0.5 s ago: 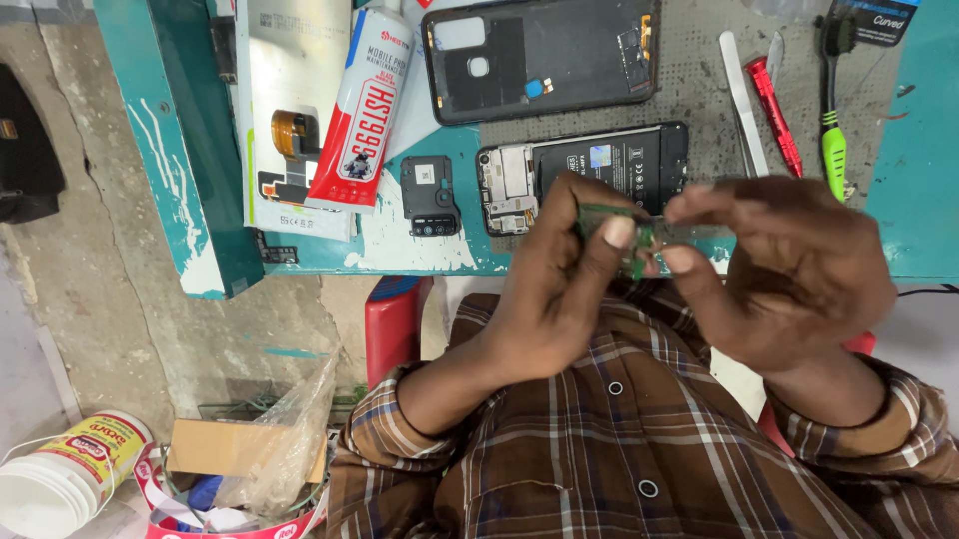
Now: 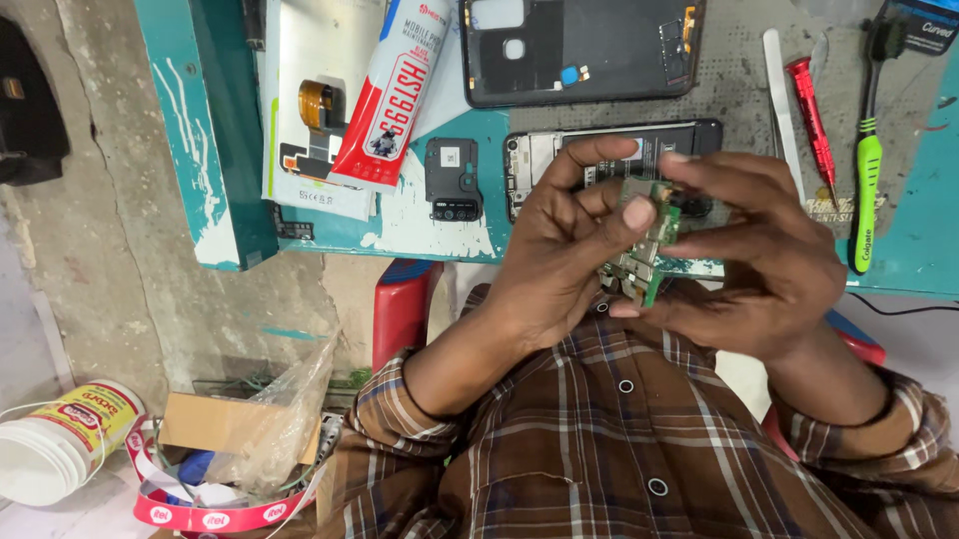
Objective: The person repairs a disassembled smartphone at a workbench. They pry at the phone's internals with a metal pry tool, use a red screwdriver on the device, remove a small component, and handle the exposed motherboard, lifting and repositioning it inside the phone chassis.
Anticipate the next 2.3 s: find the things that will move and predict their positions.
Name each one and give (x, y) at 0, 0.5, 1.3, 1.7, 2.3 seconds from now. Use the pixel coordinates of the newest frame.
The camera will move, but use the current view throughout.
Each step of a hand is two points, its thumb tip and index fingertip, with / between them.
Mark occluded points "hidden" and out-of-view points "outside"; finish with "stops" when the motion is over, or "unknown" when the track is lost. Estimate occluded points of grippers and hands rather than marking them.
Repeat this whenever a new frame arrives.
green phone motherboard: (644, 243) (653, 114) (539, 181) (541, 186) (545, 190)
left hand: (637, 208)/(635, 153) (526, 225)/(510, 202) (504, 217)/(495, 167) stops
right hand: (630, 311)/(681, 241) (642, 175)/(704, 76) (544, 243)/(540, 145) (544, 244)/(540, 150) (546, 251)/(543, 151)

